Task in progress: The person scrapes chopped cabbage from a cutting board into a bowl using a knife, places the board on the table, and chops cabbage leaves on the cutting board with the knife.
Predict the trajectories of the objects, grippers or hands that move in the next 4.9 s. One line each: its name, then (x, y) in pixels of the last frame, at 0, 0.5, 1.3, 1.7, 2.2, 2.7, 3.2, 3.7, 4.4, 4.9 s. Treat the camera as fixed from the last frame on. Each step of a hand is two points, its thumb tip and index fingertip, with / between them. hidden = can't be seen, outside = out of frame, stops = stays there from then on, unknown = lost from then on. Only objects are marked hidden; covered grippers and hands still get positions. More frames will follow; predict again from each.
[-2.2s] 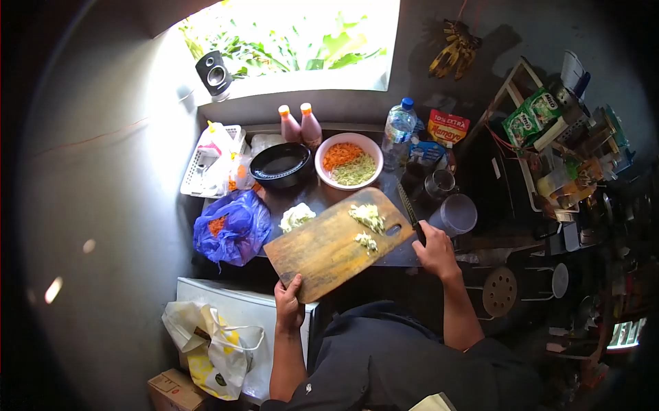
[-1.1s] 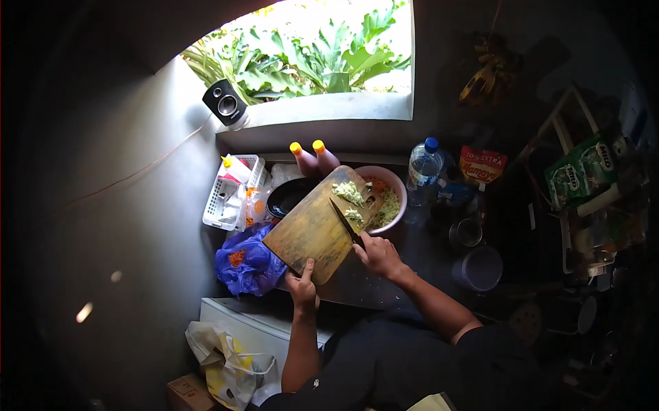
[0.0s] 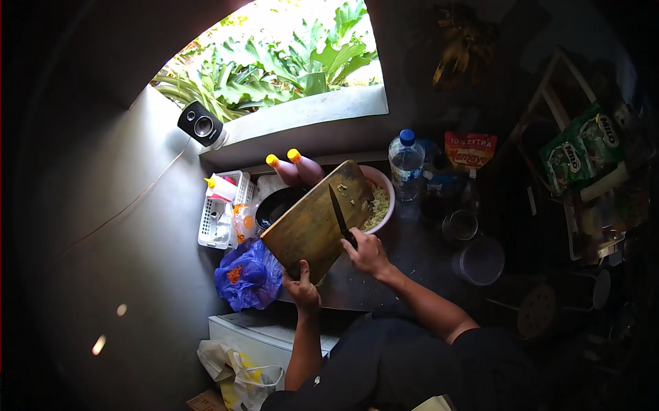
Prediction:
wooden cutting board: (317, 221) (314, 221) (309, 221) (307, 218) (281, 235) (270, 250) (280, 262) (348, 277) (383, 280) (384, 282)
black-handled knife: (341, 217) (352, 210) (359, 209) (364, 210) (375, 207) (376, 204) (362, 214) (400, 268) (423, 283) (420, 283)
left hand: (303, 259)/(294, 249) (300, 259)/(292, 249) (291, 252)/(282, 242) (282, 251)/(275, 239) (258, 272)/(252, 264) (247, 286)/(242, 280) (251, 300)/(245, 292) (295, 297)/(297, 291) (339, 290)/(334, 283) (307, 269)/(298, 259)
right hand: (344, 239)/(349, 230) (350, 227)/(355, 228) (356, 221)/(362, 223) (360, 222)/(367, 224) (376, 219)/(387, 220) (381, 217)/(381, 218) (367, 227)/(372, 223) (403, 281)/(409, 274) (424, 298)/(431, 292) (422, 297)/(428, 292)

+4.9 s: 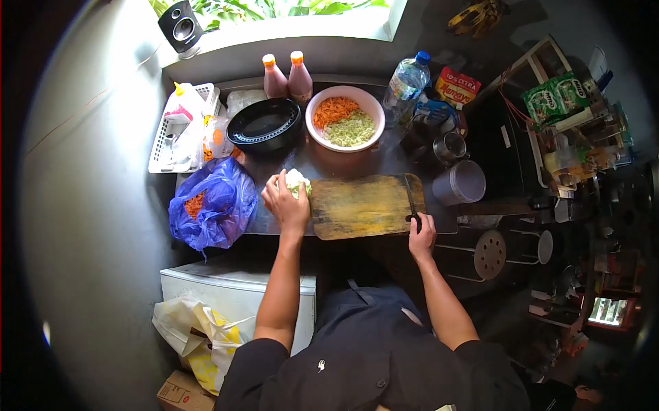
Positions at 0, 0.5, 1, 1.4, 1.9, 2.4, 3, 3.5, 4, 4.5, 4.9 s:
black-handled knife: (411, 201) (394, 215) (380, 214) (373, 211) (373, 216) (374, 212) (367, 204) (367, 204) (366, 215) (367, 217) (371, 218)
bunch of cabbage leaves: (297, 190) (356, 209) (360, 215) (352, 217) (351, 217) (351, 214) stops
left hand: (298, 182)/(288, 170) (358, 214)/(357, 203) (355, 211)/(354, 202) (363, 211)/(362, 207) (363, 215)/(362, 205) (361, 213)/(360, 197) (361, 219)/(360, 199) (361, 219)/(361, 199) (366, 220)/(361, 200) stops
right hand: (414, 216)/(418, 211) (400, 229)/(405, 226) (383, 227)/(387, 230) (376, 228)/(382, 228) (375, 232)/(382, 233) (383, 233)/(387, 229) (373, 235)/(377, 224) (372, 231)/(376, 225) (376, 244)/(379, 235) (376, 245)/(379, 239) (381, 246)/(383, 237)

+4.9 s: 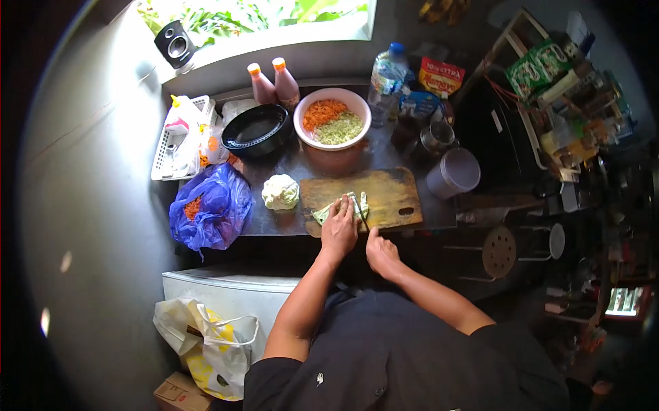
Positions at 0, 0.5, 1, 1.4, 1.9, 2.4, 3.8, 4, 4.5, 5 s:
black-handled knife: (362, 215) (365, 213) (354, 205) (354, 209) (351, 199) (354, 212) (349, 206) (350, 209) (346, 202) (354, 217)
left hand: (357, 216)/(349, 197) (354, 214)/(347, 194) (353, 213)/(344, 194) (351, 214)/(344, 195) (350, 213)/(346, 196) (350, 213)/(346, 196) (348, 214)/(341, 200) (344, 207)/(344, 201) (341, 206)/(342, 201) (344, 210)/(340, 201)
right hand: (375, 243)/(377, 233) (376, 243)/(381, 230) (364, 232)/(368, 223) (366, 239)/(367, 229) (359, 224)/(362, 217) (364, 238)/(368, 231) (362, 235)/(365, 220) (364, 238)/(367, 222) (358, 227)/(360, 221) (369, 246)/(370, 239)

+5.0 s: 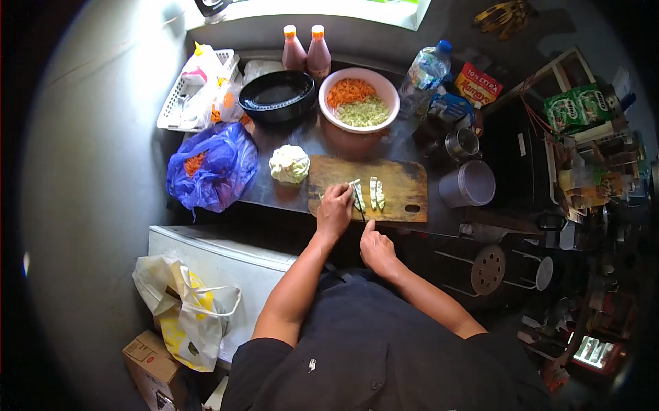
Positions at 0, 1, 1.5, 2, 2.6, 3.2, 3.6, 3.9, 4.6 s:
black-handled knife: (360, 206) (379, 195) (365, 193) (367, 202) (362, 189) (361, 193) (363, 201) (358, 186) (359, 198)
bunch of cabbage leaves: (361, 195) (375, 194) stops
right hand: (369, 238)/(372, 231) (382, 226)/(390, 214) (369, 225)/(380, 207) (376, 230)/(380, 219) (367, 218)/(371, 211) (368, 223)/(373, 214) (365, 233)/(370, 224) (359, 216)/(363, 211) (362, 230)/(366, 221)

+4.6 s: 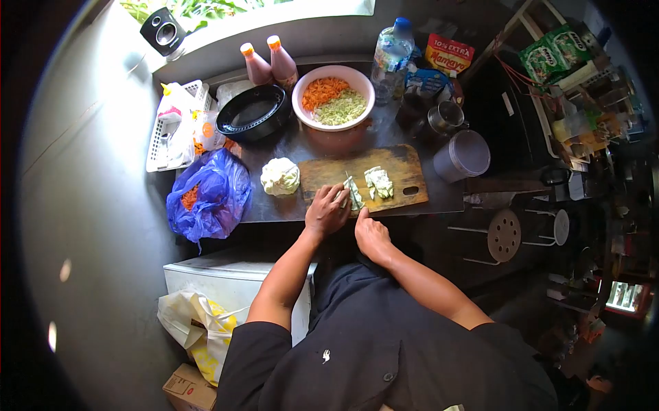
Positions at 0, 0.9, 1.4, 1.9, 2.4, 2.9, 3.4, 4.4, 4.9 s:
right hand: (364, 225)/(367, 215) (371, 216)/(376, 204) (360, 227)/(364, 215) (358, 220)/(362, 210) (364, 225)/(367, 212) (369, 217)/(374, 209) (359, 221)/(362, 212) (360, 231)/(363, 222) (362, 223)/(366, 211)

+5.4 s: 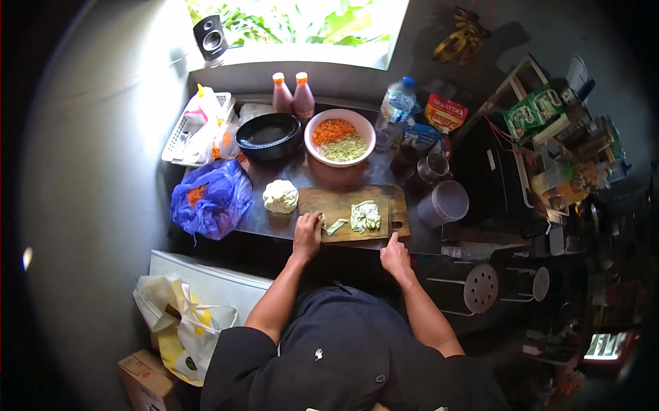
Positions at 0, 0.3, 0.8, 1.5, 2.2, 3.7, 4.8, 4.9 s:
black-handled knife: (389, 218) (354, 217) (375, 205) (359, 218) (338, 228) (369, 225) (363, 217) (360, 214)
bunch of cabbage leaves: (364, 216) (346, 215) (328, 211) (328, 211) (328, 212) (328, 205) stops
left hand: (320, 220)/(320, 212) (305, 219)/(303, 212) (302, 230)/(298, 220) (308, 224)/(305, 218) (296, 226)/(296, 223) (357, 224)/(363, 212) stops
right hand: (385, 246)/(397, 232) (352, 245)/(363, 233) (375, 229)/(380, 221) (362, 235)/(366, 229) (347, 242)/(352, 238) (372, 249)/(377, 243) (367, 250)/(371, 238) (366, 248)/(371, 236)

